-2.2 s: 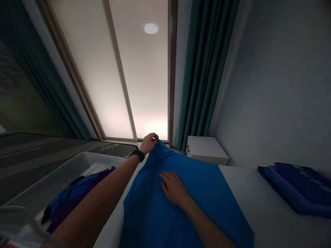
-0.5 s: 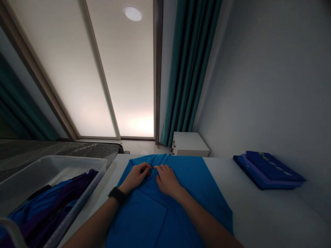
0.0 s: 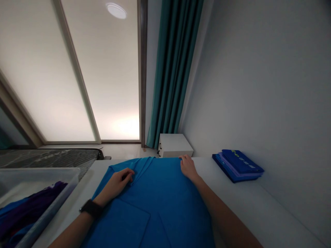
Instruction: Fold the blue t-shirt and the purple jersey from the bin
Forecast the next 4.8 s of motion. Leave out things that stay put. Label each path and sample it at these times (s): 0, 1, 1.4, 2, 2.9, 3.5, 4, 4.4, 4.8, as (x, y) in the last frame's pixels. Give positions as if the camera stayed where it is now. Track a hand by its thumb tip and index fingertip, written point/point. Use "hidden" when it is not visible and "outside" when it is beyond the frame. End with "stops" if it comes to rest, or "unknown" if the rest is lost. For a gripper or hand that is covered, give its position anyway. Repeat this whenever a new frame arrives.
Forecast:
left hand: (133, 174)/(135, 176) (133, 174)/(135, 176) (133, 175)/(135, 176) (135, 190)/(135, 184) (116, 159)/(115, 158) (117, 140)/(116, 140) unknown
right hand: (182, 161)/(178, 158) (182, 164)/(177, 164) (179, 176)/(175, 178) (175, 173)/(175, 173) (190, 163)/(189, 164) (188, 142)/(185, 140) (187, 161)/(186, 160) (187, 166)/(185, 163) (188, 166)/(186, 164)

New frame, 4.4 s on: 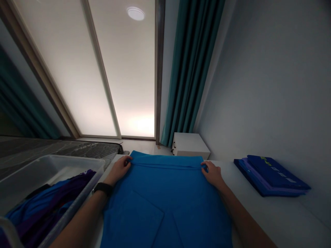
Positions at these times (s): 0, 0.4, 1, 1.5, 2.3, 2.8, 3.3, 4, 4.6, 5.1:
left hand: (130, 163)/(132, 160) (130, 162)/(131, 160) (128, 162)/(127, 163) (131, 160)/(130, 157) (124, 162)/(125, 161) (123, 169)/(124, 166) (122, 170)/(123, 167) (120, 174)/(121, 172) (117, 171)/(121, 169) (117, 172)/(120, 168)
right hand: (203, 168)/(201, 165) (203, 168)/(201, 166) (205, 168)/(205, 169) (203, 166)/(202, 163) (209, 170)/(205, 170) (209, 175)/(206, 170) (211, 177)/(208, 174) (210, 181)/(208, 180) (170, 181)/(166, 183) (125, 187)/(120, 180)

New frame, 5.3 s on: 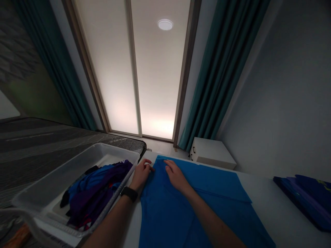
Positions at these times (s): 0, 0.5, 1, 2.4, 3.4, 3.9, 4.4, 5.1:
left hand: (149, 166)/(151, 163) (153, 160)/(155, 157) (158, 154)/(157, 152) unknown
right hand: (166, 166)/(162, 160) (171, 161)/(165, 158) (166, 167)/(160, 164) (152, 189)/(148, 179) (151, 190)/(147, 179) (153, 187)/(149, 178) (152, 191)/(148, 180) (167, 185)/(165, 172)

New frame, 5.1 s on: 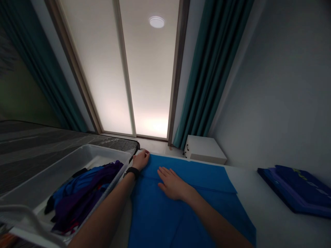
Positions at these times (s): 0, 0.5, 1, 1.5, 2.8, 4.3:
left hand: (148, 153)/(149, 154) (149, 154)/(149, 154) (149, 153)/(150, 152) (185, 182)/(185, 182) (187, 185)/(187, 185) (218, 192)/(216, 188)
right hand: (157, 183)/(157, 170) (189, 186)/(187, 174) (189, 187)/(186, 174) (191, 186)/(188, 175) (207, 186)/(202, 185) (232, 185)/(234, 192)

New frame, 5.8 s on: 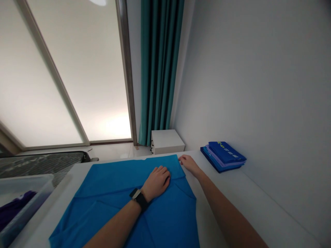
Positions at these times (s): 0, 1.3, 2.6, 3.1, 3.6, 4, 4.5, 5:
left hand: (169, 178)/(169, 180) (170, 178)/(170, 180) (113, 170)/(111, 161) (111, 167)/(111, 160) (107, 165)/(107, 157) (141, 166)/(141, 158) (141, 165)/(140, 157) (143, 164)/(142, 156)
right hand: (182, 158)/(178, 161) (169, 165)/(170, 156) (170, 163)/(171, 154) (172, 160)/(172, 153) (170, 159)/(171, 152) (143, 164)/(147, 156) (161, 161)/(164, 153) (169, 160)/(172, 153)

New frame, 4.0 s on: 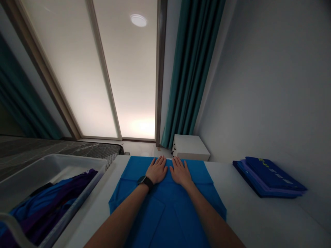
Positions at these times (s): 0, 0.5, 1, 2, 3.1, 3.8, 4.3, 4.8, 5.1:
blue t-shirt: (168, 205) (168, 205) (168, 205) (168, 205) (166, 202) (168, 200) (169, 207) (168, 208) (168, 222)
left hand: (167, 166)/(167, 159) (168, 166)/(166, 158) (170, 166)/(168, 157) (131, 156)/(133, 155) (133, 158)/(134, 159) (131, 157)/(132, 156) (130, 157)/(131, 156) (131, 153)/(132, 152) (131, 153)/(130, 153)
right hand: (170, 165)/(172, 158) (186, 166)/(190, 159) (194, 167)/(198, 160) unknown

